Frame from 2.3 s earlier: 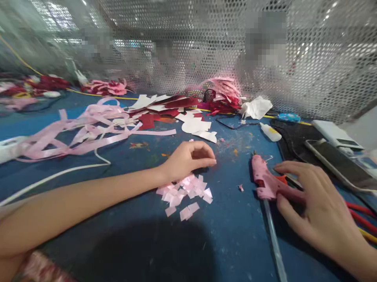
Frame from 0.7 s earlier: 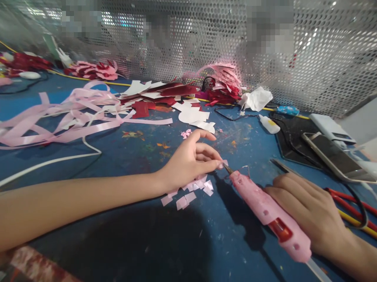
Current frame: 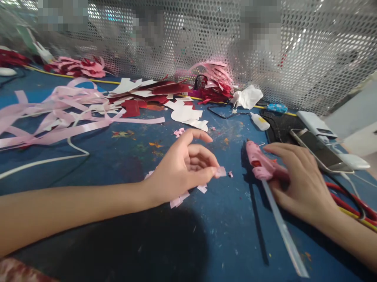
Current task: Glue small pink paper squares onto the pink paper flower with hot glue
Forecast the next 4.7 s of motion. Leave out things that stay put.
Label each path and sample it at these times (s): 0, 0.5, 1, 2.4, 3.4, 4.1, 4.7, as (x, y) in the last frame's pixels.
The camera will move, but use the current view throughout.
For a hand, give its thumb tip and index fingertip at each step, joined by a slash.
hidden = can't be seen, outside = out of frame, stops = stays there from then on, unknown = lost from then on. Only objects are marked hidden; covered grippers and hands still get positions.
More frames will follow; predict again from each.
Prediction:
small pink paper square: (220, 172) (237, 208) (245, 200) (249, 200) (247, 203) (244, 213) hidden
left hand: (222, 172)/(211, 146) (237, 210)/(232, 177) (241, 203)/(240, 182) (246, 202)/(240, 178) (236, 202)/(241, 186) (234, 213)/(239, 211) (228, 214)/(239, 215)
right hand: (272, 174)/(265, 156) (253, 215)/(243, 217) (257, 209)/(250, 212) (256, 206)/(254, 209) (257, 210)/(274, 207) (250, 216)/(265, 223) (252, 217)/(259, 232)

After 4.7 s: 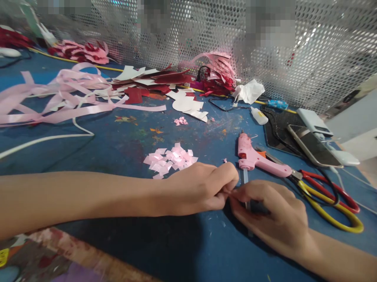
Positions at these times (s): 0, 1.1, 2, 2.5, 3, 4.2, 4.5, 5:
pile of pink paper squares: (169, 160) (169, 160) (169, 160) (169, 160) (176, 166) (210, 147) stops
left hand: (218, 193)/(227, 192) (228, 153)/(232, 154) (182, 114)/(186, 115) (173, 114)/(175, 109) (179, 203)/(175, 138) (222, 128)/(228, 138) (215, 132)/(220, 131) (220, 139)/(217, 141)
right hand: (239, 196)/(243, 206) (253, 168)/(260, 175) (245, 176)/(252, 186) (245, 179)/(252, 189) (241, 185)/(250, 194) (254, 174)/(257, 172) (249, 168)/(255, 150) (248, 168)/(251, 152)

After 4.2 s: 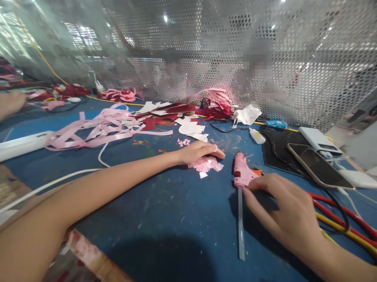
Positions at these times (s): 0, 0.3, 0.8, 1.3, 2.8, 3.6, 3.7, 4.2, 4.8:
pink hot glue gun: (244, 172) (244, 172) (244, 172) (244, 172) (247, 189) stops
small pink paper square: hidden hidden hidden hidden (212, 144) (213, 149) (213, 149) (218, 158) (219, 157)
left hand: (218, 148)/(225, 157) (213, 152)/(219, 151) (217, 159)/(215, 160) (213, 147)/(218, 147) (211, 145)/(203, 131) (213, 151)/(204, 135) (213, 151)/(205, 135) (218, 159)/(208, 141) (217, 159)/(209, 141)
right hand: (244, 191)/(249, 190) (246, 187)/(252, 169) (246, 187)/(249, 171) (245, 187)/(249, 171) (249, 197)/(245, 183) (248, 195)/(245, 185) (248, 195)/(244, 184) (247, 193)/(246, 192) (251, 191)/(249, 195)

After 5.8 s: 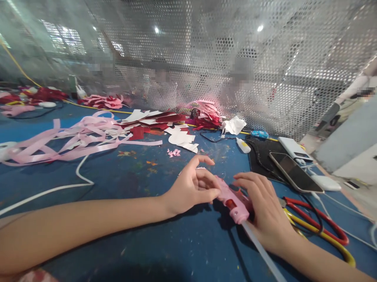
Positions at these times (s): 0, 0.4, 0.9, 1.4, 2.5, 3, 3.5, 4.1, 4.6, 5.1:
small pink paper square: (219, 192) (225, 198) (227, 204) (228, 200) (228, 207) (227, 215) (228, 216) hidden hidden hidden
left hand: (222, 194)/(212, 168) (225, 197)/(215, 170) (229, 206)/(220, 175) (229, 202)/(221, 176) (227, 210)/(224, 184) (221, 213)/(233, 197) (223, 218)/(234, 215) (230, 211)/(240, 208) (201, 160)/(202, 162) (180, 145)/(178, 148)
right hand: (236, 207)/(234, 188) (242, 208)/(237, 207) (237, 213)/(229, 211) (237, 207)/(238, 211) (235, 213)/(244, 218) (236, 224)/(238, 244) (243, 233)/(235, 246) (236, 205)/(248, 216) (230, 210)/(232, 217) (230, 212)/(231, 217)

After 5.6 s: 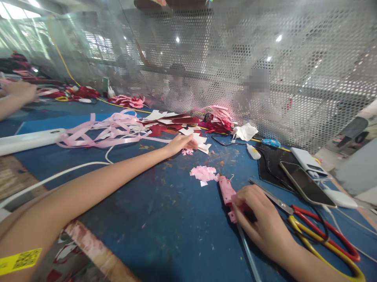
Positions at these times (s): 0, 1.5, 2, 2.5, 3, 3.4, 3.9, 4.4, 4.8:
pink hot glue gun: (229, 197) (235, 200) (243, 198) (253, 196) (253, 197) (251, 197) (251, 194) (240, 191) (239, 189)
small pink paper square: hidden hidden (210, 155) (216, 160) (220, 168) (221, 168) (221, 167) (223, 174) (233, 201)
left hand: (196, 134)/(197, 146) (207, 152)/(208, 154) (211, 154)/(210, 154) (218, 161)/(216, 160) (220, 168)/(221, 170) (221, 169)/(222, 171) (221, 167)/(222, 170) (224, 173)/(227, 174) (232, 203)/(238, 204)
right hand: (237, 205)/(235, 209) (254, 203)/(240, 192) (248, 203)/(245, 196) (244, 199)/(247, 200) (243, 199)/(254, 208) (242, 198)/(256, 209) (244, 195)/(256, 206) (255, 199)/(250, 187) (239, 207)/(237, 206)

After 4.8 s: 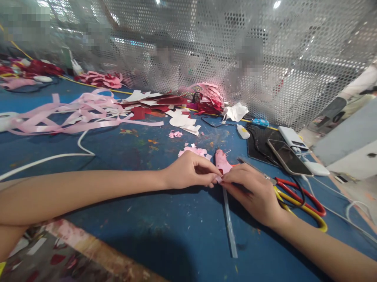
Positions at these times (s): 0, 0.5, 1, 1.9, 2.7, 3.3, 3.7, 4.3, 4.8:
small pink paper square: (219, 179) (220, 181) (221, 180) (221, 182) (221, 183) (221, 181) (221, 180) (222, 178) (224, 187)
left hand: (218, 181)/(224, 181) (219, 182)/(224, 182) (218, 178)/(225, 179) (217, 185)/(228, 175) (215, 185)/(227, 179) (215, 183)/(227, 174) (216, 181)/(226, 169) (217, 188)/(226, 182) (218, 190)/(225, 186)
right hand: (225, 184)/(223, 183) (226, 185)/(222, 187) (227, 184)/(223, 186) (227, 184)/(228, 182) (224, 187)/(227, 182) (230, 185)/(226, 182) (224, 184)/(226, 180) (222, 190)/(227, 186) (225, 192)/(232, 189)

